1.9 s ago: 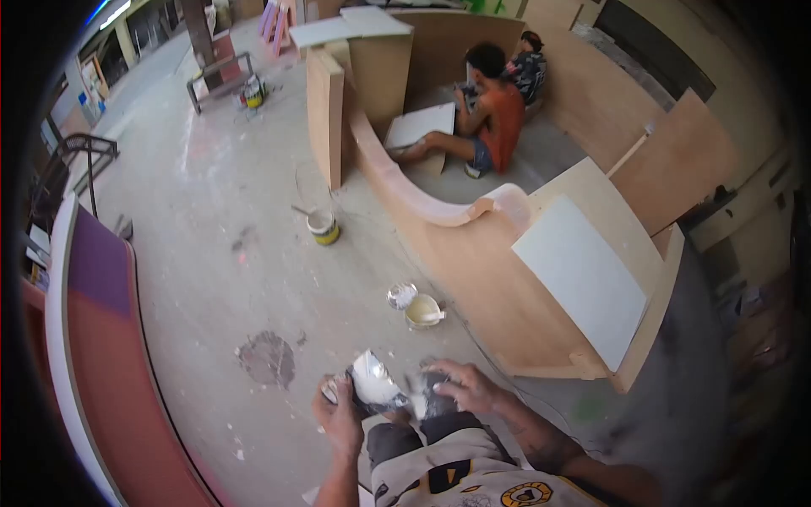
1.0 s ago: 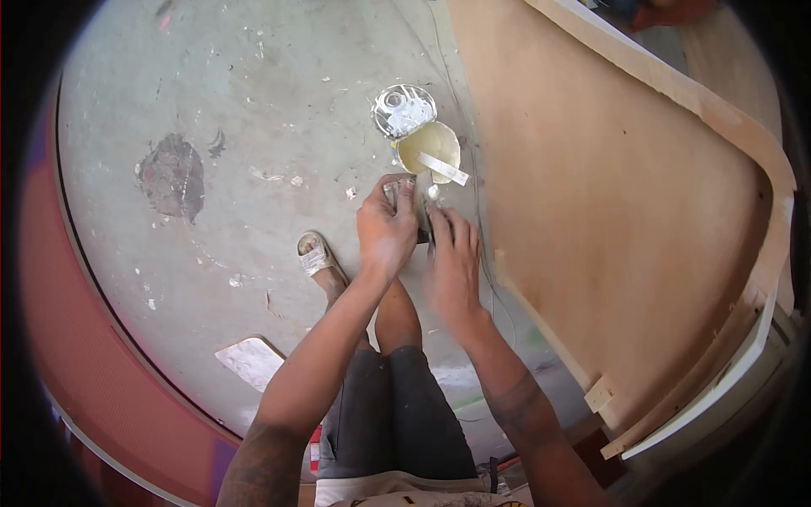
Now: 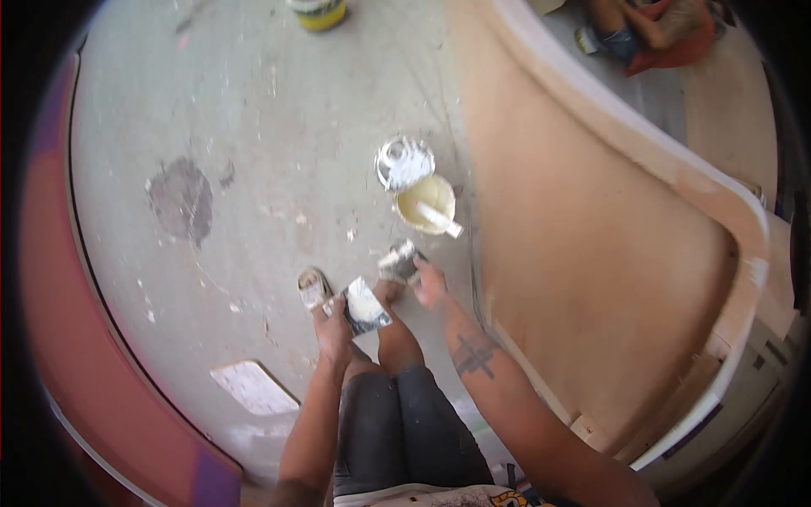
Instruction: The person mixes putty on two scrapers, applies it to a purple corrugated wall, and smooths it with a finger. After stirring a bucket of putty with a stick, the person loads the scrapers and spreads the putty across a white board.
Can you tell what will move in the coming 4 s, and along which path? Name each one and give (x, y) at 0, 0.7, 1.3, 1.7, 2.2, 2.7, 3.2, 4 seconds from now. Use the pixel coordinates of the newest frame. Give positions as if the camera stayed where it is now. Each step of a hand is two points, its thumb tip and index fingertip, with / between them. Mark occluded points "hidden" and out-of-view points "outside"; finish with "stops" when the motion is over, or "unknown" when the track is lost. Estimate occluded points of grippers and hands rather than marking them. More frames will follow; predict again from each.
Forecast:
shiny metal putty scraper: (362, 308) (348, 278) (66, 305) (37, 272) (241, 424) outside outside hidden
dark metal putty scraper: (400, 262) (371, 383) hidden hidden hidden hidden hidden hidden
left hand: (339, 295)/(345, 296) (333, 299)/(339, 270) unknown
right hand: (414, 256)/(409, 253) (357, 396)/(357, 363) (81, 409)/(79, 391) unknown

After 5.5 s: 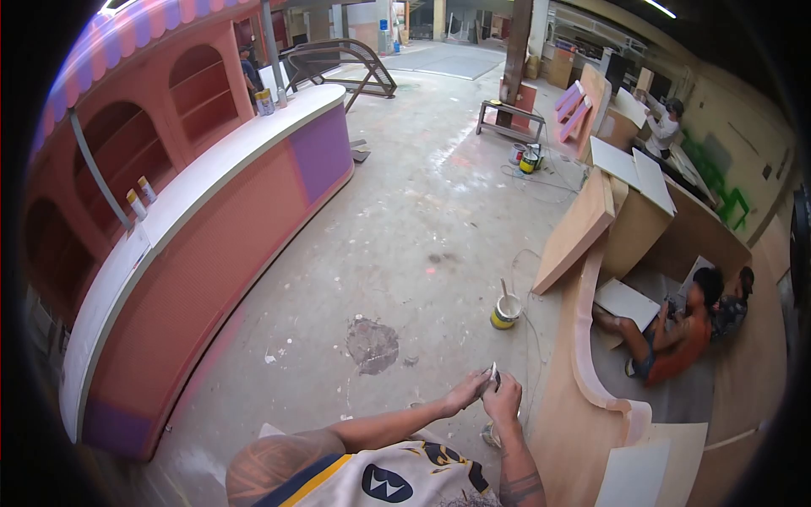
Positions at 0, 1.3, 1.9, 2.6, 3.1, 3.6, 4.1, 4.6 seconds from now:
shiny metal putty scraper: (492, 374) (494, 361) (478, 361) (495, 394) (493, 371) stops
dark metal putty scraper: hidden (488, 410) (518, 380) (513, 398) (563, 380) (542, 390) (531, 392) (523, 399)
left hand: (487, 372)/(493, 374) (486, 345)/(497, 354) (483, 355)/(477, 368) (500, 388)/(497, 403) (484, 352)/(490, 357) (497, 359)/(493, 361) (493, 363)/(487, 363) (493, 368)/(486, 360)
right hand: (493, 381)/(493, 379) (494, 382)/(486, 389) (526, 367)/(519, 371) (522, 378)/(524, 387) (568, 381)/(573, 375) (536, 400)/(558, 383) (528, 399)/(541, 386) (519, 407)/(528, 392)

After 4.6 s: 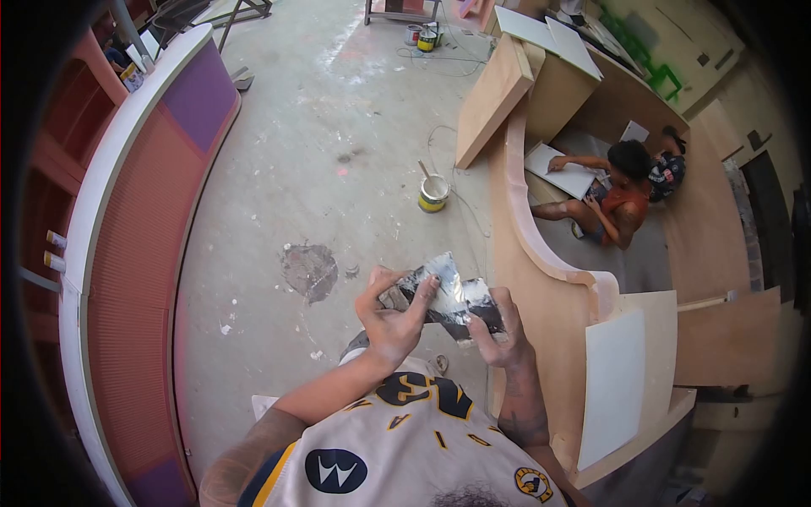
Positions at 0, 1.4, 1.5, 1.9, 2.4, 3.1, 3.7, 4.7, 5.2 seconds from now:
shiny metal putty scraper: (433, 286) (418, 281) (424, 285) (429, 290) (440, 296) (420, 288) (440, 299) (365, 236) (278, 141)
dark metal putty scraper: (474, 309) (506, 277) (504, 280) (489, 302) (470, 324) (526, 281) (465, 333) (420, 229) (297, 146)
left hand: (427, 280)/(415, 274) (408, 266)/(409, 264) (412, 273)/(413, 271) (432, 278)/(424, 278) (437, 288)/(418, 281) (414, 265)/(420, 268) (434, 288)/(415, 283) (343, 219)/(354, 234) (250, 147)/(267, 150)
right hand: (472, 319)/(477, 300) (514, 284)/(523, 266) (507, 290)/(515, 272) (490, 310)/(510, 287) (470, 323)/(474, 299) (534, 293)/(533, 274) (476, 334)/(474, 305) (428, 217)/(422, 210) (303, 133)/(300, 138)

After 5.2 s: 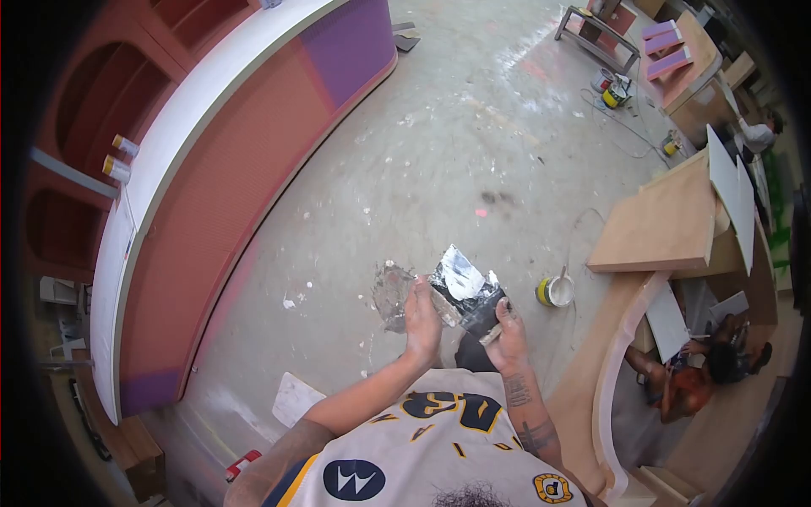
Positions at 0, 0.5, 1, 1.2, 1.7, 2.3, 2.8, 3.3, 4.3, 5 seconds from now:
shiny metal putty scraper: (456, 278) (481, 130) (516, 123) (511, 136) (450, 99) (459, 105) stops
dark metal putty scraper: (480, 308) (496, 143) (509, 129) (505, 140) (442, 101) (451, 107) (448, 109) stops
left hand: (417, 279)/(437, 279) (421, 131)/(417, 143) (404, 83)/(393, 86) (392, 79)/(382, 79) (388, 77)/(376, 80) (375, 65)/(363, 60) (368, 62)/(362, 53) (367, 62)/(361, 54) (368, 60)/(362, 54) (374, 70)/(367, 71)
right hand: (497, 302)/(486, 289) (491, 133)/(488, 127) (518, 123)/(518, 126) (514, 138)/(515, 138) (450, 96)/(450, 103) (458, 101)/(458, 108) (456, 105)/(456, 111) stops

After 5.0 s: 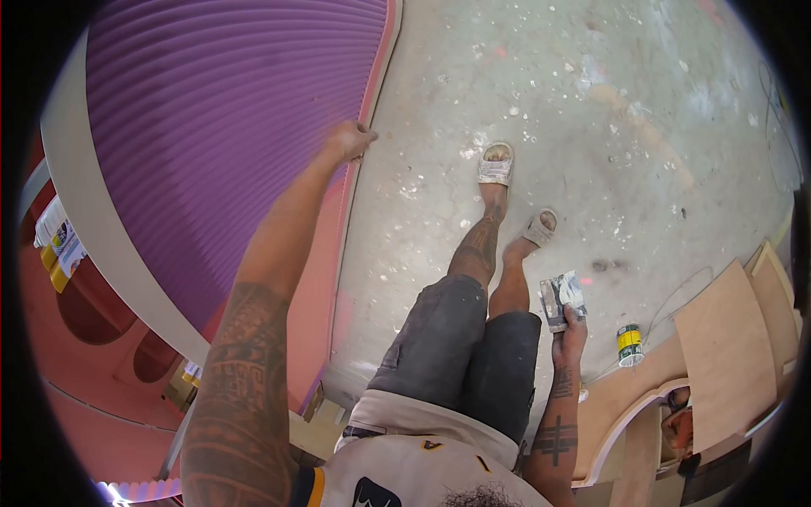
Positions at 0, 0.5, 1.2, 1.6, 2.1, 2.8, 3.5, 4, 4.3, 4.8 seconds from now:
left hand: (373, 137)/(357, 124) (352, 124)/(307, 101) (354, 130)/(328, 101) (327, 124)/(315, 96) (318, 127)/(316, 94) (316, 125)/(315, 94) (323, 122)/(326, 106) (329, 133)/(335, 111) (311, 125)/(312, 98) (321, 116)/(322, 99)

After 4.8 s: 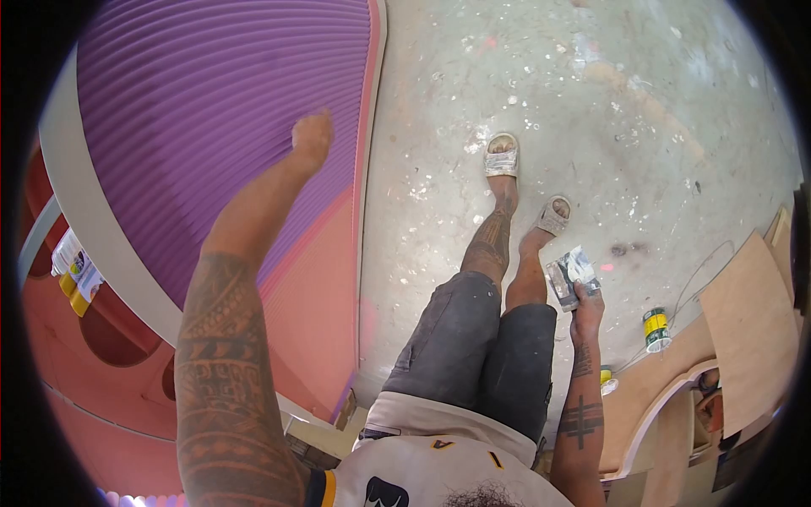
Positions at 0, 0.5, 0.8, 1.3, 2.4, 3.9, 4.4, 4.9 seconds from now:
shiny metal putty scraper: (580, 269) (579, 268) (578, 270) (577, 269) (581, 265) (355, 194) (366, 194) (389, 192)
dark metal putty scraper: (563, 284) (562, 283) (560, 284) (561, 282) (563, 280) (361, 115) (359, 112) (360, 144)
left hand: (321, 128)/(320, 111) (315, 136)/(314, 112) (315, 131)/(313, 109) (316, 123)/(318, 117) (332, 160)/(301, 130) (335, 186)/(344, 185) (335, 170)/(351, 170) (358, 162)/(352, 160)
right hand: (577, 284)/(581, 274) (575, 283)/(579, 273) (574, 283)/(579, 273) (573, 283)/(578, 272) (579, 278)/(582, 268) (362, 108)/(360, 106) (354, 101)/(351, 99) (353, 136)/(349, 130)

